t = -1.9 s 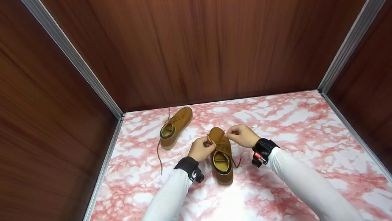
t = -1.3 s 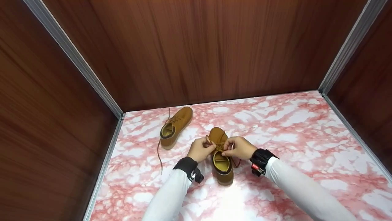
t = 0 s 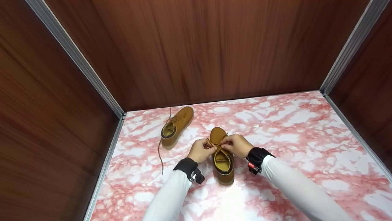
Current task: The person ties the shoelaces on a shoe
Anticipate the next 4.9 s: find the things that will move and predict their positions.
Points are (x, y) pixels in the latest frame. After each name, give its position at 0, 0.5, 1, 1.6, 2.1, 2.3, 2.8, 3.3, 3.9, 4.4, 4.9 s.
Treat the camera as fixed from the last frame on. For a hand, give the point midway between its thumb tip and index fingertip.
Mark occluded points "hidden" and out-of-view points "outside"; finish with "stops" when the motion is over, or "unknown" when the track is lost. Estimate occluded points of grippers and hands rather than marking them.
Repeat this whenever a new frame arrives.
left hand: (218, 147) (218, 148) (219, 148) (219, 148) (220, 148) (218, 145) (215, 138) (221, 144) (218, 143) (217, 143) (214, 142)
right hand: (224, 144) (224, 145) (224, 144) (226, 146) (225, 146) (227, 147) (226, 146) (226, 147) (229, 150) (221, 154) (233, 145)

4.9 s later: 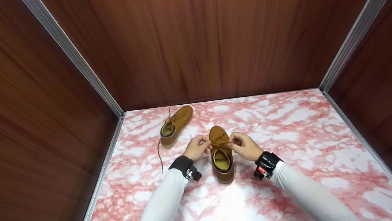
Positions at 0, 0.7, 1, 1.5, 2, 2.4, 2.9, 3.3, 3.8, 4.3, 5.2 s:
left hand: (213, 141) (206, 144) (206, 144) (212, 139) (211, 143) (212, 145) (209, 146) (206, 147) (203, 150) (206, 155) (207, 154)
right hand: (232, 144) (241, 143) (241, 143) (240, 142) (244, 140) (243, 142) (246, 141) (249, 142) (250, 142) (248, 146) (248, 147)

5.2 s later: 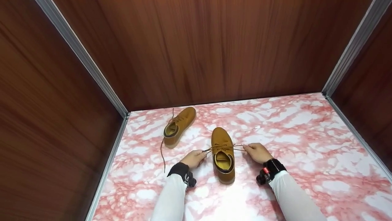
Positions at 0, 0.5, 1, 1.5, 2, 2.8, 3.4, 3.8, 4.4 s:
left hand: (209, 154) (209, 155) (209, 155) (207, 154) (209, 151) (215, 152) (219, 155) stops
right hand: (249, 148) (250, 148) (250, 148) (251, 147) (250, 144) (246, 152) (237, 157) stops

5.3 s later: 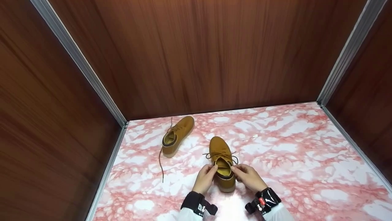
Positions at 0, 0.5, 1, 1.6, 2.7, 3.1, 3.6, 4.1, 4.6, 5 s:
tan lace-up shoe: (222, 164) (224, 158) (228, 147) (232, 136) (235, 134) stops
left hand: (220, 165) (222, 159) (226, 148) (232, 138) (235, 132) (231, 134) (224, 133) (212, 138) (189, 136) (172, 133)
right hand: (234, 166) (235, 159) (240, 147) (244, 137) (248, 134) (247, 134) (247, 131) (240, 134) (225, 141) (216, 143)

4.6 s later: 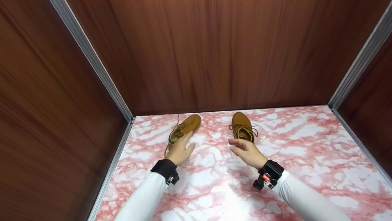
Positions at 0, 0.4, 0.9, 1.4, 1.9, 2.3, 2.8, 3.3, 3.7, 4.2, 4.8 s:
tan lace-up shoe: (185, 130) (185, 130) (185, 130) (185, 133) (193, 136) (209, 146) (216, 149) (218, 149) (218, 154) (219, 159) (218, 163)
left hand: (197, 134) (179, 131) (170, 131) (175, 137) (183, 140) (196, 149) (207, 155) (213, 152) (216, 152) (211, 154) (215, 155)
right hand: (232, 142) (223, 143) (218, 144) (217, 142) (215, 142) (219, 140) (221, 142) (224, 142) (224, 146) (224, 151) (225, 153)

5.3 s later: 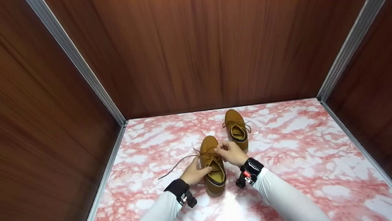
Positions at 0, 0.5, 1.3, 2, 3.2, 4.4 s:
left hand: (211, 159) (211, 160) (212, 161) (199, 146) (198, 138) (203, 134)
right hand: (219, 149) (229, 140) (247, 142) (247, 144) (244, 140) (240, 136)

